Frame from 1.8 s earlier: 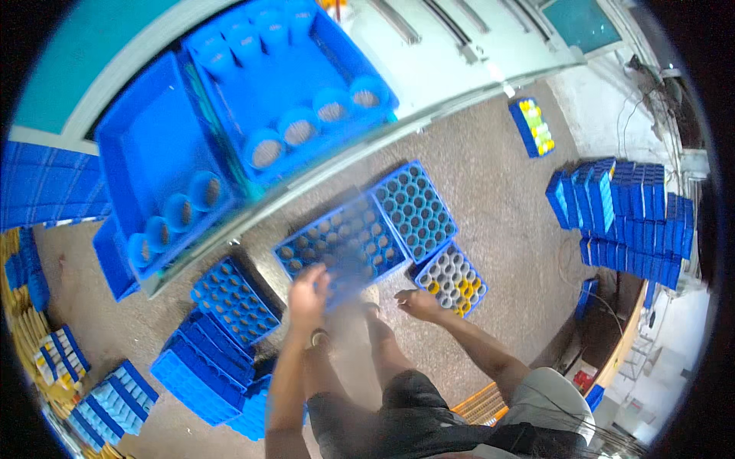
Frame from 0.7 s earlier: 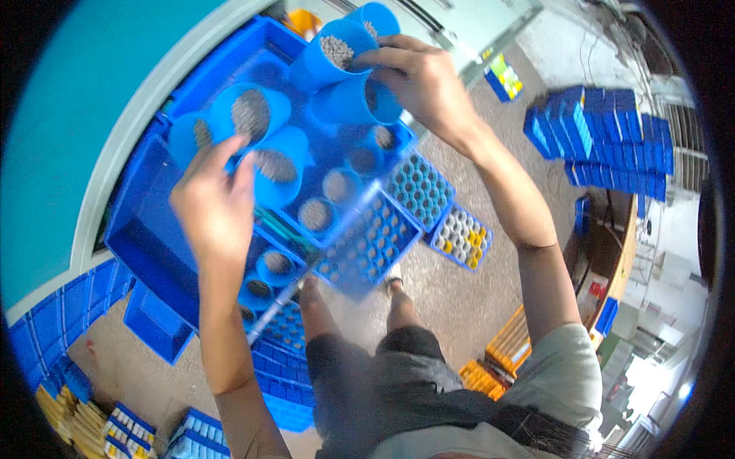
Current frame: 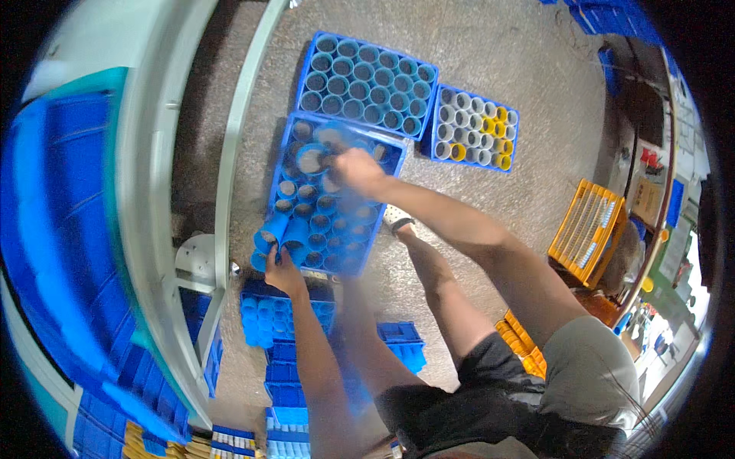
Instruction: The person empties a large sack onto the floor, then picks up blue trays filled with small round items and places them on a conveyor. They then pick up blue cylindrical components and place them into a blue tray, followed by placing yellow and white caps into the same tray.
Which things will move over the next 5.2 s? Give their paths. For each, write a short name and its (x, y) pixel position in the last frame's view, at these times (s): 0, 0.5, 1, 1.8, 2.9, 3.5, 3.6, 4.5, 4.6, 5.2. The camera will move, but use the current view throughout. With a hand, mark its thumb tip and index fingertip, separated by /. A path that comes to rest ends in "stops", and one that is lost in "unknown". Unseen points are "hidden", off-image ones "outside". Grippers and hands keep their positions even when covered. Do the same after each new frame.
bunch of filled blue cups: (322, 158) (298, 183) (297, 188) hidden hidden hidden hidden hidden hidden hidden
bunch of filled blue cups: hidden hidden hidden (142, 427) (58, 269) (69, 286) (59, 327) (292, 353) (287, 345) (280, 340)
bunch of filled blue cups: (56, 260) (56, 260) (56, 260) (56, 260) (55, 159) (39, 182) hidden (288, 325) (284, 322) (279, 323)
left hand: (285, 250)/(277, 246) (283, 238)/(273, 236) (293, 235)/(277, 225) (159, 405)/(166, 410) (69, 243)/(76, 248) (66, 266)/(73, 252) (58, 315)/(54, 295) (303, 343)/(297, 338) (298, 337)/(291, 332) (328, 339)/(317, 334)
right hand: (341, 175)/(328, 165) (305, 195)/(302, 191) (362, 225)/(346, 213) (178, 415)/(149, 400) (80, 176)/(78, 138) (59, 158)/(49, 161) unknown

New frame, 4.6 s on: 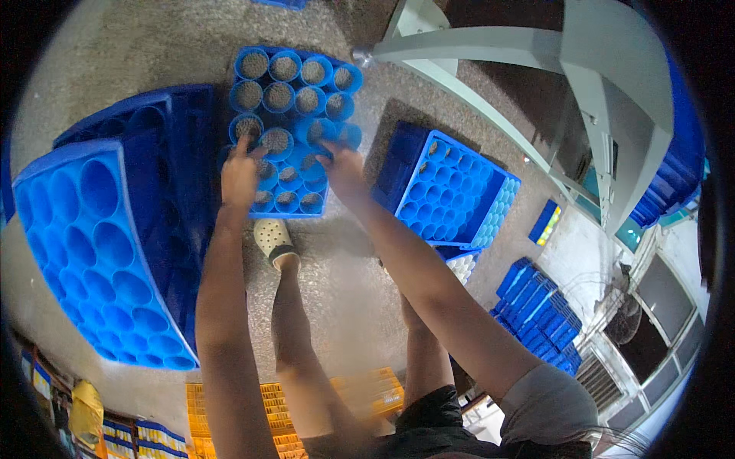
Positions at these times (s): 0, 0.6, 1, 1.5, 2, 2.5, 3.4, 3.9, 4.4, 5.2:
bunch of filled blue cups: (255, 146) (264, 129) hidden hidden hidden hidden hidden hidden hidden hidden
large blue plastic tray: hidden hidden (640, 133) (590, 316) (424, 443) outside outside outside outside hidden
large blue plastic tray: (632, 56) (632, 56) (632, 56) (655, 75) (565, 343) (488, 412) (421, 454) (421, 454) hidden hidden
green air blow gun: hidden hidden hidden hidden (465, 410) (465, 410) (465, 410) (465, 410) (465, 410) (487, 389)
left hand: (251, 162)/(260, 147) (313, 232)/(305, 207) (463, 296)/(458, 276) (658, 140)/(636, 100) (560, 368)/(567, 348) (483, 435)/(490, 425) outside unknown
right hand: (321, 158)/(323, 143) (443, 222)/(445, 214) (641, 197)/(629, 183) (551, 376)/(550, 374) (419, 444)/(424, 440) outside outside outside (480, 425)/(480, 426) (484, 390)/(484, 389)

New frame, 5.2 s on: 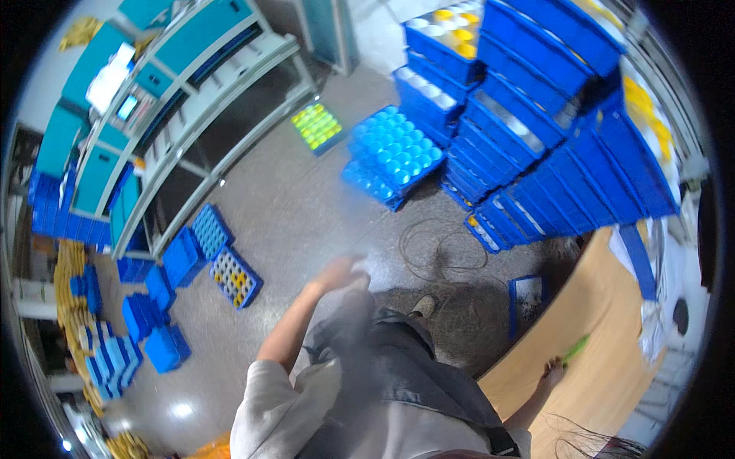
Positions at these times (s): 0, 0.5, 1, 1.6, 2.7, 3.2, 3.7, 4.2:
green air blow gun: (574, 349) (342, 234) (307, 290) hidden hidden hidden hidden hidden
blue tray of empty cups: (138, 316) (138, 316) (138, 316) (138, 316) (138, 316) (137, 319) (131, 301) (121, 264)
blue tray of empty cups: hidden hidden hidden hidden hidden hidden (144, 315) (121, 308)
left hand: (364, 274)/(364, 256) (70, 321)/(38, 303) (96, 390)/(65, 373) (231, 385)/(230, 385) (181, 373)/(183, 372) (151, 347)/(155, 347) (151, 333)/(154, 334) (125, 333)/(129, 332)
right hand: (560, 360)/(565, 358) (352, 253)/(359, 225) (314, 301)/(315, 291) (382, 371)/(388, 374) (145, 322)/(147, 321) (146, 326)/(149, 324) (134, 313)/(138, 312) (132, 292)/(135, 292)

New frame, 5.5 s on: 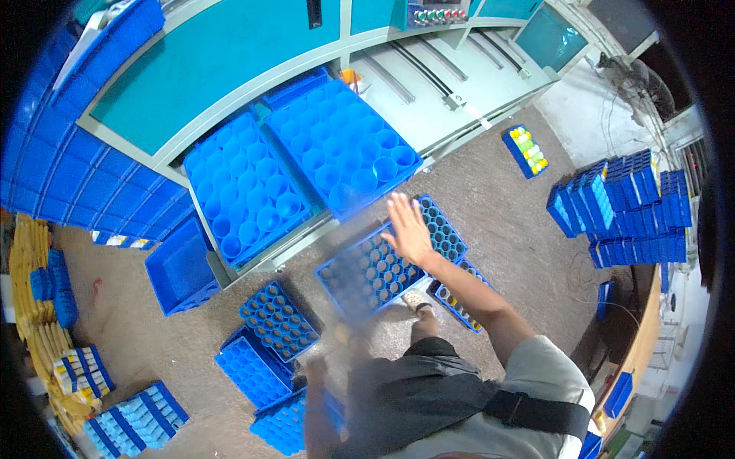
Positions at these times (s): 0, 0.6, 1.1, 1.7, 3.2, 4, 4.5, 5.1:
large blue plastic tray: hidden hidden hidden hidden (582, 455) (582, 455) (582, 454) (590, 435)
large blue plastic tray: hidden hidden hidden hidden (577, 450) (577, 450) (579, 453) outside
blue tray of empty cups: (341, 147) (333, 131) (317, 138) (316, 146) hidden hidden hidden hidden
left hand: (327, 360)/(323, 359) (382, 361)/(380, 359) (383, 283)/(381, 282) (390, 274)/(388, 273) (501, 401)/(499, 397) (596, 429)/(597, 426) (599, 438)/(598, 437) (605, 420)/(604, 420)
right hand: (386, 235)/(392, 203) (350, 210)/(340, 176) (360, 170)/(344, 143) (401, 30)/(406, 27) (389, 344)/(384, 335) outside outside outside

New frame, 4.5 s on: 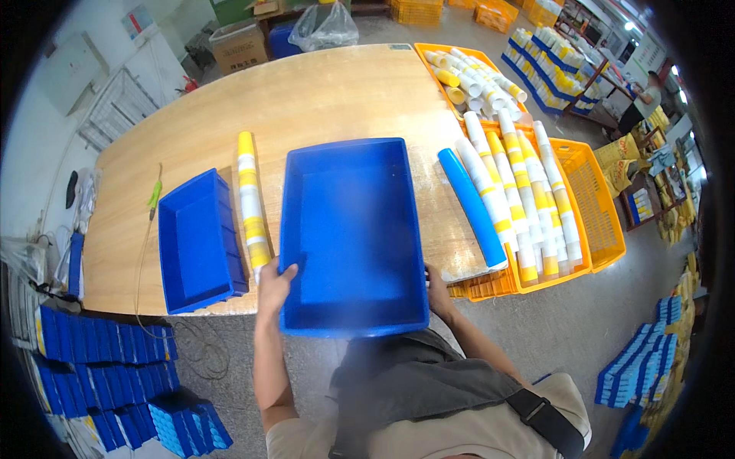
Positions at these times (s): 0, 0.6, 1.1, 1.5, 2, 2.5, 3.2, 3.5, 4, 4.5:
large blue plastic tray: (350, 235) (298, 242) (303, 254) (305, 245) stops
large blue plastic tray: (354, 247) (417, 230) (419, 224) stops
stack of nested blue cups: (471, 207) (471, 207) (467, 196) (475, 198) (380, 275) (394, 261) (383, 272) (401, 263) (386, 265) (381, 272)
blue plastic cup: hidden hidden hidden hidden hidden hidden (387, 195) (380, 180) stops
left hand: (295, 266)/(294, 258) (260, 285)/(258, 274) (267, 286)/(263, 277) (341, 230)/(324, 217) (394, 195)/(419, 213) (398, 192)/(420, 210) (379, 216)/(402, 231) (401, 211)/(421, 227) (392, 219)/(410, 237) (383, 236)/(400, 252)
right hand: (416, 275)/(421, 263) (471, 244)/(473, 231) (476, 244)/(489, 219) (486, 260)/(499, 224) (439, 192)/(416, 200) (422, 178)/(399, 196) (400, 196)/(385, 216) (438, 190)/(414, 200) (411, 205)/(394, 221) (402, 215)/(390, 230)

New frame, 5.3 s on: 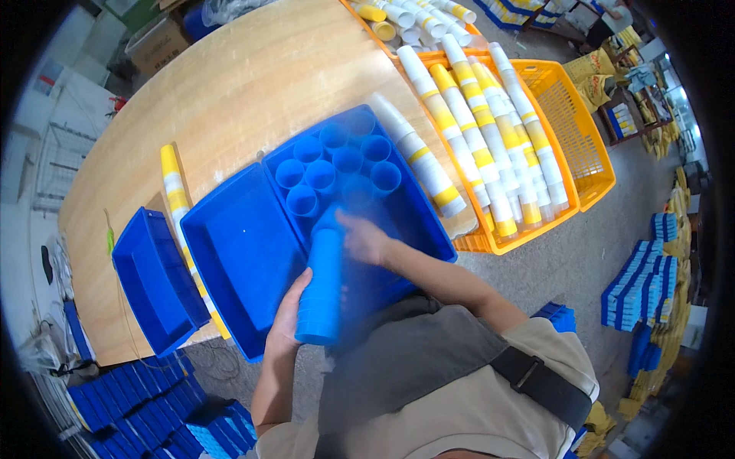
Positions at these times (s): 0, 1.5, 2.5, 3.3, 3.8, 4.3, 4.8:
stack of nested blue cups: (323, 281) (366, 290) hidden hidden hidden hidden hidden
short stack of blue cups: hidden hidden hidden (536, 148) (547, 140) (561, 163) (569, 190)
long stack of blue cups: hidden hidden hidden (520, 145) (520, 145) (509, 146) (558, 127)
left hand: (304, 267)/(335, 275) (353, 304)/(370, 302) (416, 234)/(421, 229) (575, 194)/(573, 180) (579, 154)/(567, 138) (568, 155)/(545, 159) (581, 189)/(559, 188)
right hand: (340, 219)/(329, 236) (377, 247)/(362, 257) (491, 237)/(474, 235) (538, 162)/(542, 158) (556, 153)/(548, 141) (527, 179)/(530, 176) (572, 161)/(575, 146)

